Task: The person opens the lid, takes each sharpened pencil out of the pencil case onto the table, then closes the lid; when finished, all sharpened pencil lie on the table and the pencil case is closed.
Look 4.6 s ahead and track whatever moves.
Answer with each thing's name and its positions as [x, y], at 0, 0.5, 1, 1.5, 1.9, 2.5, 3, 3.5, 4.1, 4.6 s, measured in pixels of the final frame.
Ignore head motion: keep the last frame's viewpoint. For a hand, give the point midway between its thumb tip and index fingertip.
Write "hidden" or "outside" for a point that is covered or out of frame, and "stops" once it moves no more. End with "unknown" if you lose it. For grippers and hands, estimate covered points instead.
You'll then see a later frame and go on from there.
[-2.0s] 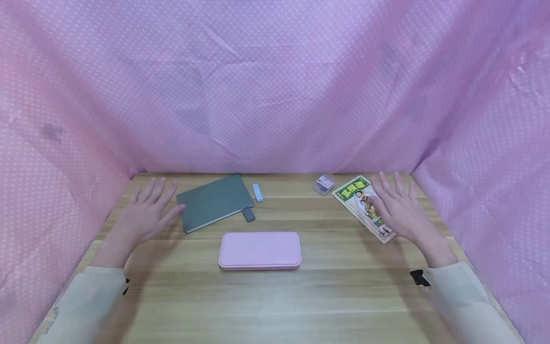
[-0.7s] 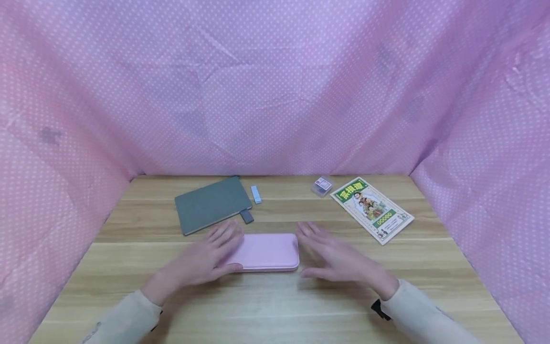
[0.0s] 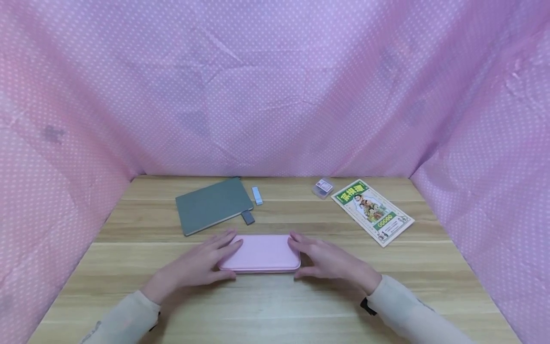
left hand: [235, 260] [230, 259] [230, 260] [231, 260] [231, 260] [231, 260] [232, 257] [227, 252] [220, 241] [220, 241]
right hand: [289, 261] [287, 259] [285, 259] [286, 260] [286, 259] [287, 258] [287, 254] [287, 240] [287, 219] [294, 211]

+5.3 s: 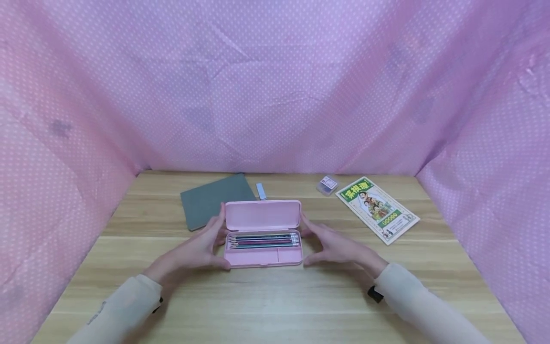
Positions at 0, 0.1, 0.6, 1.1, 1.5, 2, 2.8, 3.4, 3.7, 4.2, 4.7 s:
right hand: [301, 238] [300, 238] [297, 237] [298, 233] [284, 236] [277, 239] [277, 242] [277, 242] [277, 240] stops

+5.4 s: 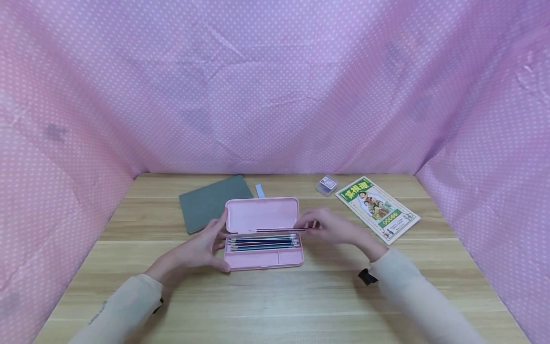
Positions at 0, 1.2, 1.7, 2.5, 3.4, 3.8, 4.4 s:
red striped pencil: [280, 230] [339, 224] [335, 231] stops
right hand: [297, 233] [350, 229] [348, 233] [346, 234] [345, 231] [337, 223] [293, 236]

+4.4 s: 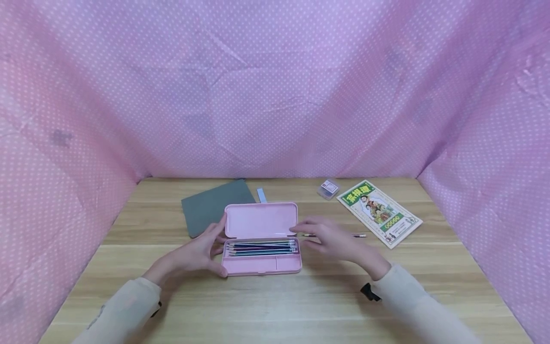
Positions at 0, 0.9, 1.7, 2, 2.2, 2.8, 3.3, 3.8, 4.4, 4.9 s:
dark blue striped pencil: hidden hidden hidden hidden hidden hidden hidden [260, 244] [268, 242] [308, 227]
right hand: [295, 239] [276, 249] [276, 250] [276, 251] [277, 251] [275, 249] [273, 249] [277, 251] [281, 246] [319, 233]

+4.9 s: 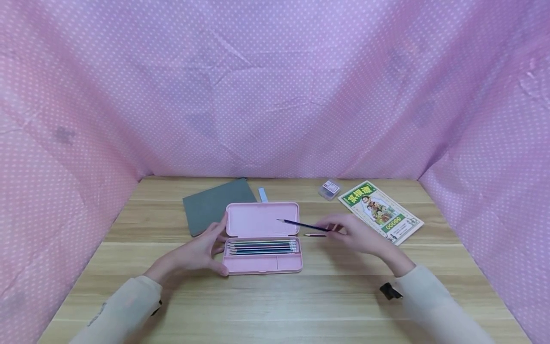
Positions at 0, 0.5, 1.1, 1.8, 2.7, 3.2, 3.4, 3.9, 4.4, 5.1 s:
dark blue striped pencil: [309, 226] [334, 232] [338, 238] stops
right hand: [320, 233] [347, 238] [350, 241] [350, 242] [351, 240] [349, 238] [341, 231] [302, 232] [281, 239] [278, 246]

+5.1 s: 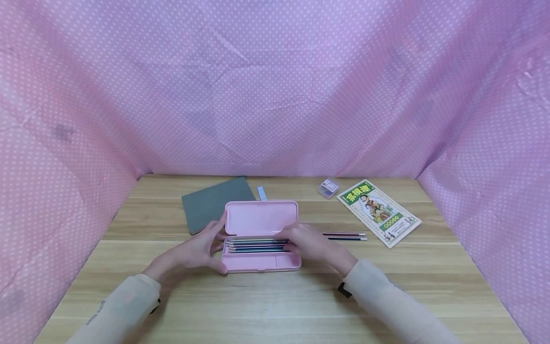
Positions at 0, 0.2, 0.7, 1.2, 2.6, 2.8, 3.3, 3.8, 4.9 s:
dark blue striped pencil: hidden hidden hidden hidden [261, 249] [261, 249] [267, 248] [304, 241] [339, 242]
right hand: [276, 244] [275, 245] [275, 247] [275, 250] [276, 250] [276, 250] [282, 248] [316, 243] [352, 245]

